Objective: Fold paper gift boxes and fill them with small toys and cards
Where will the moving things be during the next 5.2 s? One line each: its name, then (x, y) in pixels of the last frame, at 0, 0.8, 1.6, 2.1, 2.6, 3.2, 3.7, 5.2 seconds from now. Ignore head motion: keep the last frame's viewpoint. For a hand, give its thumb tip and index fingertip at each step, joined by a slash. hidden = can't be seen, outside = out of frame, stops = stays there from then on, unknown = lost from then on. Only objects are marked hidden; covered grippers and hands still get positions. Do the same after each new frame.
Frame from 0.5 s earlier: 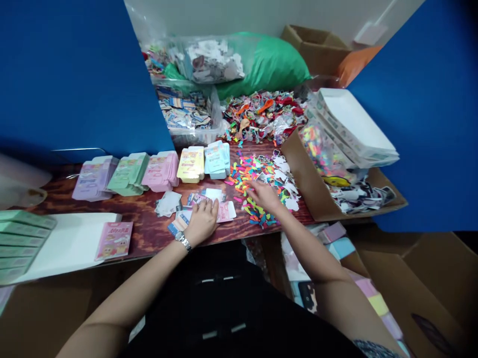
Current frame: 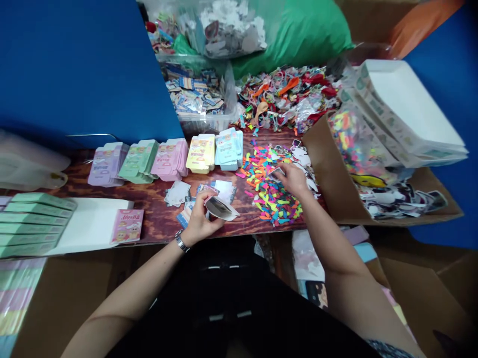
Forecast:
pink paper gift box: (220, 209) (233, 191) (233, 189) (232, 185) (229, 184) (228, 182) (229, 182) (224, 181)
small printed charm tag: (279, 174) (264, 181) hidden hidden hidden hidden hidden hidden
left hand: (225, 214)/(215, 195) (228, 202)/(224, 183) (228, 200)/(222, 179) (227, 195)/(225, 174) (229, 195)/(222, 172) (227, 192)/(219, 171) (228, 192)/(222, 170) (227, 190)/(218, 172)
right hand: (276, 172)/(277, 169) (265, 179)/(265, 179) (265, 173)/(266, 173) (240, 185)/(233, 177) (252, 130)/(259, 128) (259, 134)/(260, 134) (252, 127)/(255, 124) (232, 168)/(228, 161)

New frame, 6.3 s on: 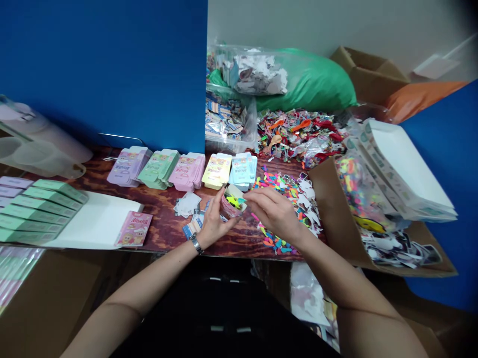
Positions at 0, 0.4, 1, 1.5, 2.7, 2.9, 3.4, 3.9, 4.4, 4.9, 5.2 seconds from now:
pink paper gift box: (232, 204) (232, 205) (231, 210) (236, 212) (229, 209) (228, 210) (228, 211) (226, 213) (221, 213) (162, 228) (142, 230)
neon yellow keychain toy: (234, 201) (235, 203) (239, 207) (249, 193) (237, 206) (230, 208) (227, 208) hidden hidden hidden hidden
left hand: (239, 216)/(224, 189) (237, 217)/(225, 191) (232, 221)/(227, 194) (239, 228)/(229, 197) (230, 221)/(225, 194) (231, 222)/(226, 194) (232, 224)/(226, 198) (228, 223)/(219, 192) (221, 223)/(216, 193) (175, 237)/(157, 211) (156, 235)/(141, 214)
right hand: (250, 203)/(243, 199) (248, 204)/(238, 198) (243, 209)/(238, 206) (252, 199)/(248, 190) (242, 207)/(237, 200) (237, 209)/(225, 201) (242, 211)/(235, 199) (235, 208)/(230, 204) (232, 221)/(224, 204) (222, 211)/(218, 201) (210, 195)/(208, 184)

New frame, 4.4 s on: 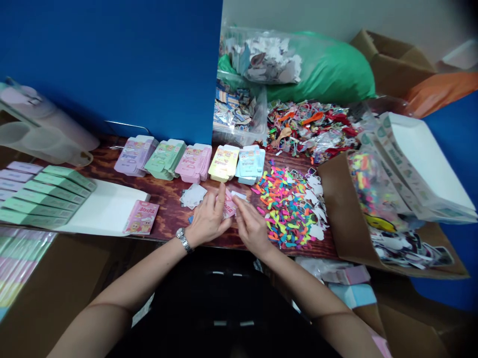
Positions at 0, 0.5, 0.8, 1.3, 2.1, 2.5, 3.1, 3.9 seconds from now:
pink paper gift box: (230, 205) (173, 217) (153, 218) (151, 221) (150, 226) stops
pink paper gift box: hidden hidden (193, 160) (192, 161) (184, 181) (206, 190) (205, 198) (195, 202)
left hand: (228, 214)/(224, 184) (182, 227)/(164, 201) (163, 224)/(149, 202) (170, 214)/(159, 194) (206, 192)/(193, 182) (212, 203)/(205, 184) (218, 205)/(199, 176) (213, 209)/(200, 181)
right hand: (240, 213)/(232, 195) (229, 203)/(225, 192) (217, 186)/(215, 175) (185, 178)/(187, 163) (205, 215)/(194, 213) (215, 199)/(210, 188) (215, 197)/(207, 190) (220, 201)/(224, 193)

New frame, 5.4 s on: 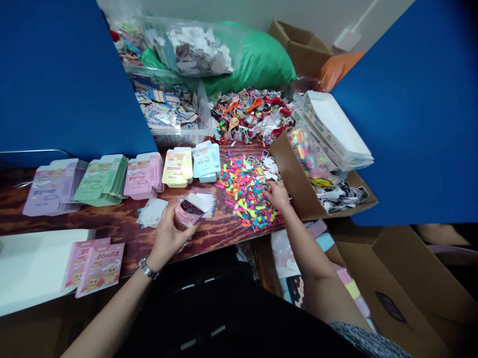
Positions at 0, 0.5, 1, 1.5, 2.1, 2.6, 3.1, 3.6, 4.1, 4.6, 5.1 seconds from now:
pink paper gift box: (189, 212) (193, 210) (207, 205) (208, 203) (207, 204) (211, 204) (211, 205) (209, 204) (209, 205) (200, 195) (189, 202)
red keychain toy: hidden hidden hidden hidden hidden hidden hidden hidden (226, 140) (225, 142) (191, 198)
left hand: (196, 222)/(182, 202) (200, 220)/(187, 200) (206, 216)/(200, 195) (207, 214)/(199, 194) (206, 213)/(197, 193) (209, 214)/(203, 192) (210, 214)/(203, 193) (208, 214)/(201, 193) (211, 216)/(201, 194) (205, 204)/(193, 188) (196, 211)/(183, 191)
right hand: (265, 191)/(267, 184) (252, 199)/(254, 199) (218, 204)/(217, 202) (230, 174)/(227, 173) (230, 144)/(228, 143) (216, 140)/(222, 136) (218, 140)/(221, 138) (225, 142)/(224, 139) (227, 143)/(224, 139) (225, 142)/(225, 142) (197, 195)/(189, 193)

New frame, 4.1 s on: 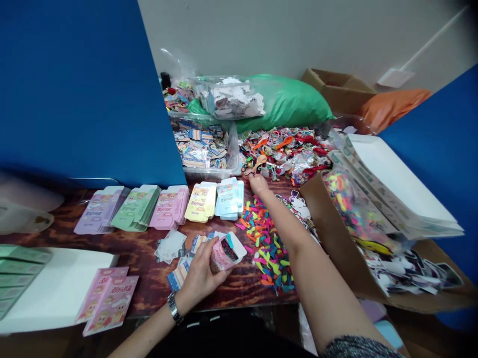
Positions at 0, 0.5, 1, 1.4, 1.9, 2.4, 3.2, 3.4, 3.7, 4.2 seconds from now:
pink paper gift box: (226, 253) (217, 239) (201, 251) (200, 255) (194, 266) (184, 274) (182, 281) (183, 281) (183, 284) (184, 286)
red keychain toy: (252, 176) (251, 182) (208, 246) (208, 241) hidden hidden hidden hidden hidden hidden
left hand: (226, 266)/(219, 237) (222, 250)/(212, 229) (211, 257)/(202, 232) (212, 263)/(202, 239) (208, 266)/(198, 240) (206, 270)/(189, 240) (201, 272)/(183, 244) (201, 273)/(182, 246) (201, 278)/(181, 250) (200, 278)/(185, 253)
right hand: (252, 179)/(250, 174) (250, 183)/(250, 182) (214, 244)/(207, 239) (211, 244)/(204, 238) (209, 245)/(209, 240) (211, 263)/(204, 256) (204, 265)/(197, 259) (205, 265)/(196, 260) (207, 269)/(196, 263) (207, 272)/(197, 265)

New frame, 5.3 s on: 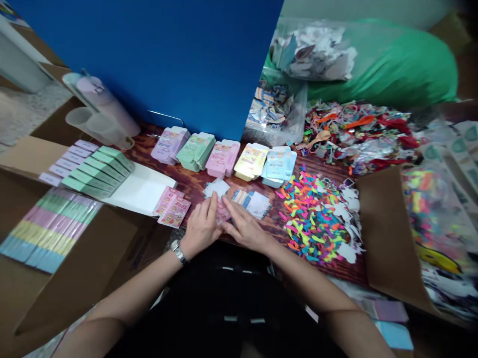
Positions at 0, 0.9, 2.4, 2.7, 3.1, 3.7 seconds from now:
pink paper gift box: (222, 211) hidden (183, 217) stops
pink paper gift box: (223, 156) (218, 156) (232, 191) (231, 197) (238, 195) (238, 198)
left hand: (221, 220)/(215, 193) (219, 186)/(200, 160) (235, 202)/(224, 171) (232, 203)/(227, 175) (242, 206)/(227, 174) (243, 204)/(225, 179)
right hand: (224, 222)/(224, 196) (225, 146)/(223, 138) (242, 197)/(231, 187) (235, 209)/(229, 189) (230, 210)/(241, 176) (237, 204)/(235, 184)

